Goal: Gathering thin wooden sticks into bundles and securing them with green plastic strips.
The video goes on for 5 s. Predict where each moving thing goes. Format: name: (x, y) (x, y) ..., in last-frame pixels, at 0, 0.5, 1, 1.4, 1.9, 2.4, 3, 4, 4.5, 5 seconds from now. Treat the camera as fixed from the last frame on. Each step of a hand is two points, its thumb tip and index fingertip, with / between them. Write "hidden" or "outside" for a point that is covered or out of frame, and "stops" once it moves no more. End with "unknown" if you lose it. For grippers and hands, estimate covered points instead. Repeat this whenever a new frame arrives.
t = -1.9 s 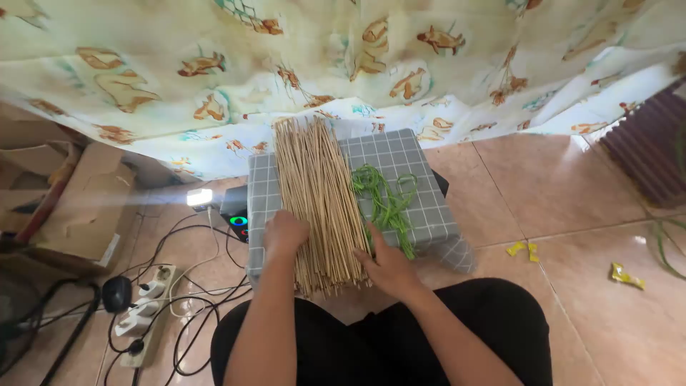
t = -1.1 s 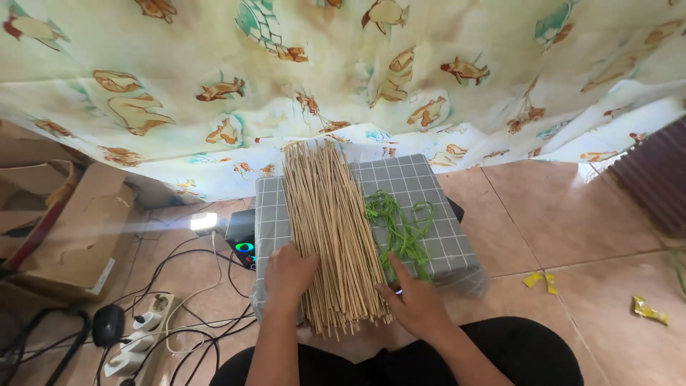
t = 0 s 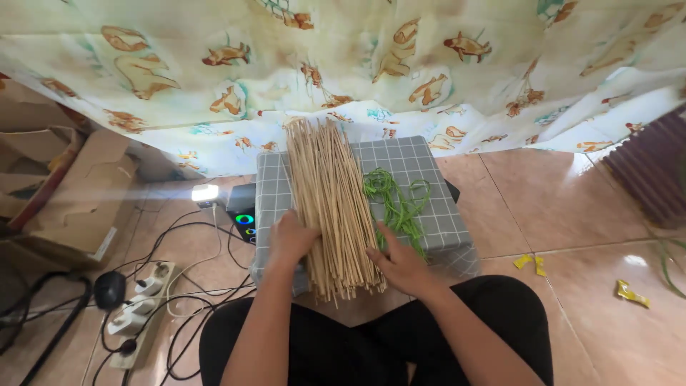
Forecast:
bundle of thin wooden sticks: hidden hidden hidden (293, 204) (295, 205) (293, 208) (293, 218) (312, 187) (334, 156) (288, 138)
left hand: (317, 231)/(298, 223) (312, 219)/(293, 217) (309, 218)/(285, 209) (317, 220)/(287, 211) (304, 216)/(297, 212) (313, 216)/(298, 214) (305, 210)/(304, 220) (328, 227)/(324, 219) (359, 210)/(350, 210) (314, 192)/(296, 201)
right hand: (369, 246)/(381, 226) (376, 247)/(385, 223) (374, 246)/(385, 222) (373, 247)/(383, 221) (376, 249)/(385, 222) (375, 249)/(384, 221) (374, 251)/(387, 224) (333, 219)/(327, 205) (349, 198)/(339, 197) (418, 233)/(412, 229)

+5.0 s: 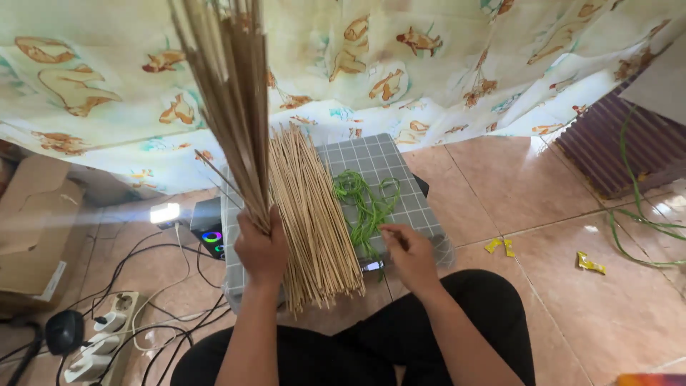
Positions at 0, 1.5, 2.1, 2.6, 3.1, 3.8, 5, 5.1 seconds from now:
bundle of thin wooden sticks: (244, 150) (230, 157) (231, 162) (266, 198) (232, 190) (237, 160) (222, 171) (227, 178)
few thin wooden sticks: hidden (347, 217) (360, 198) (320, 233) hidden hidden hidden hidden
left hand: (277, 203)/(259, 215) (268, 197)/(252, 214) (275, 216)/(280, 218) (298, 224)/(313, 219) (310, 224)/(306, 224) (269, 212)/(268, 210) (273, 212)/(278, 221) (283, 219)/(289, 229)
right hand: (387, 234)/(381, 230) (367, 257)/(363, 238) (401, 257)/(393, 228) (362, 285)/(349, 254) (355, 262)/(339, 249) (375, 243)/(373, 238) (366, 261)/(365, 245) (372, 257)/(369, 245)

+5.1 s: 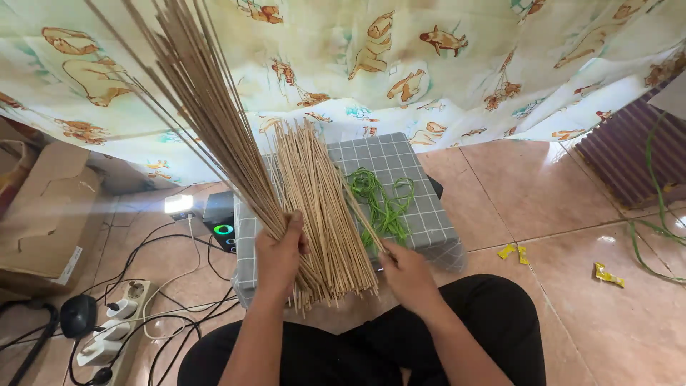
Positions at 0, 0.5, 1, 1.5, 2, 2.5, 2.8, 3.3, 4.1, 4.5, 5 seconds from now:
bundle of thin wooden sticks: (241, 166) (267, 169) (290, 183) (339, 171) (357, 135) (330, 139) (345, 145) (255, 146) (181, 162) (217, 157) (200, 155)
green plastic strip: hidden hidden hidden (405, 195) (387, 168) (379, 199) (377, 189) (422, 166) (426, 241) (440, 247) (372, 231)
left hand: (296, 211)/(301, 222) (313, 219)/(319, 220) (328, 232)/(335, 228) (352, 255)/(358, 250) (388, 205)/(337, 179) (371, 201)/(369, 203) (376, 212)/(365, 221) (315, 201)/(315, 198) (266, 196)/(267, 196) (288, 194)/(295, 200) (269, 194)/(275, 206)
right hand: (385, 255)/(380, 242) (396, 251)/(394, 235) (377, 245)/(374, 232) (415, 195)/(422, 180) (400, 163)/(398, 164) (392, 196)/(386, 193) (395, 185)/(387, 182) (489, 122)/(478, 111) (591, 294)/(581, 296) (620, 294)/(607, 296) (628, 309)/(623, 313)

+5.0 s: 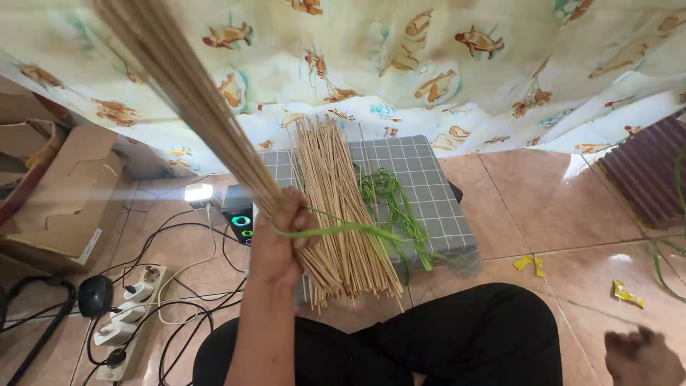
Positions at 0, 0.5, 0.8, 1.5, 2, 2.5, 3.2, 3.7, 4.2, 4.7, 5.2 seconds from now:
bundle of thin wooden sticks: (230, 150) (242, 150) (310, 150) (360, 143) (443, 137) (463, 139) (464, 141) (459, 141) (459, 141) (461, 138) (450, 137)
green plastic strip: (386, 236) (273, 216) (327, 231) (366, 232) (389, 233) (398, 230) stops
left hand: (294, 192)/(299, 204) (303, 189)/(312, 199) (360, 215)/(364, 217) (392, 221)/(402, 233) (243, 241)/(237, 246) (251, 241)/(245, 248) (254, 239)/(244, 243) (253, 241)/(244, 243) (256, 241)/(247, 245) stops

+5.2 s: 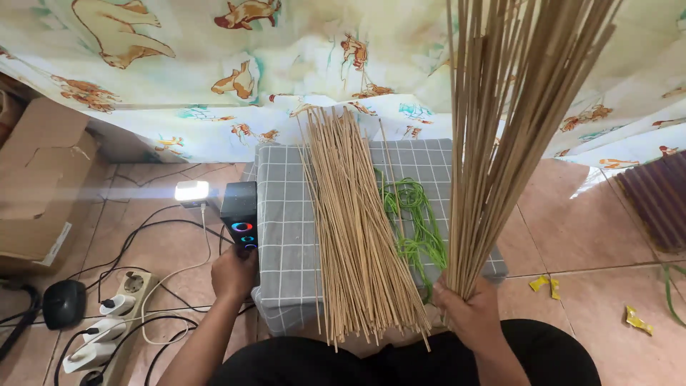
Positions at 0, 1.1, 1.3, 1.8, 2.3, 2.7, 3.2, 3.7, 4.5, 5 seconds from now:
bundle of thin wooden sticks: (493, 155) (428, 146) (415, 164) (415, 154) (369, 168) (279, 289) outside outside (257, 340) outside
green plastic strip: (422, 251) outside outside outside outside outside (558, 267) (499, 306) (467, 248) outside
left hand: (254, 253)/(246, 259) (473, 330)/(429, 244) (505, 284)/(495, 268) (497, 260)/(483, 276) (508, 299)/(424, 251) (440, 344)/(435, 332) outside/(476, 376) outside/(513, 371) (431, 299)/(417, 292) outside
right hand: (440, 292)/(441, 292) (440, 326)/(436, 319) (449, 349)/(444, 339) (445, 354)/(436, 339) (464, 321)/(467, 309) (475, 365)/(480, 328) (562, 308)/(564, 260) (517, 350)/(522, 307) outside (549, 309)/(531, 293)

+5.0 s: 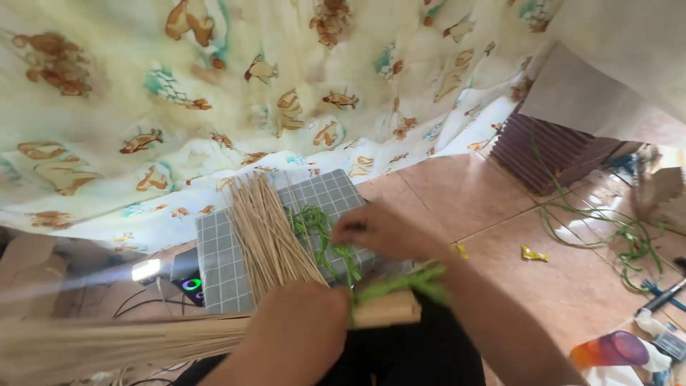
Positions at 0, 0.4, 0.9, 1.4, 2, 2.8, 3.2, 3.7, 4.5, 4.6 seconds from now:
bundle of thin wooden sticks: (198, 336) (178, 305) (202, 319) (193, 315) (182, 326) (197, 336) (214, 361) (274, 358) (325, 343) (323, 345)
green plastic strip: (381, 289) (345, 262) (382, 299) (359, 300) (352, 299) (357, 269) (365, 301) (372, 339) (337, 277) (338, 276)
left hand: (329, 318)/(320, 318) (302, 274)/(294, 280) (335, 302)/(329, 302) (327, 296)/(319, 299) (321, 295)/(313, 299) (326, 289)/(313, 289) (338, 318)/(323, 314) (344, 354)/(334, 325) (332, 288)/(331, 276) (333, 281)/(329, 269)
right hand: (342, 247)/(336, 243) (374, 317)/(368, 313) (358, 265)/(351, 268) (379, 315)/(377, 309) (383, 328)/(374, 323) (364, 319)/(357, 317) (353, 298)/(345, 299) (360, 309)/(353, 309) (348, 292)/(337, 279) (346, 292)/(338, 279)

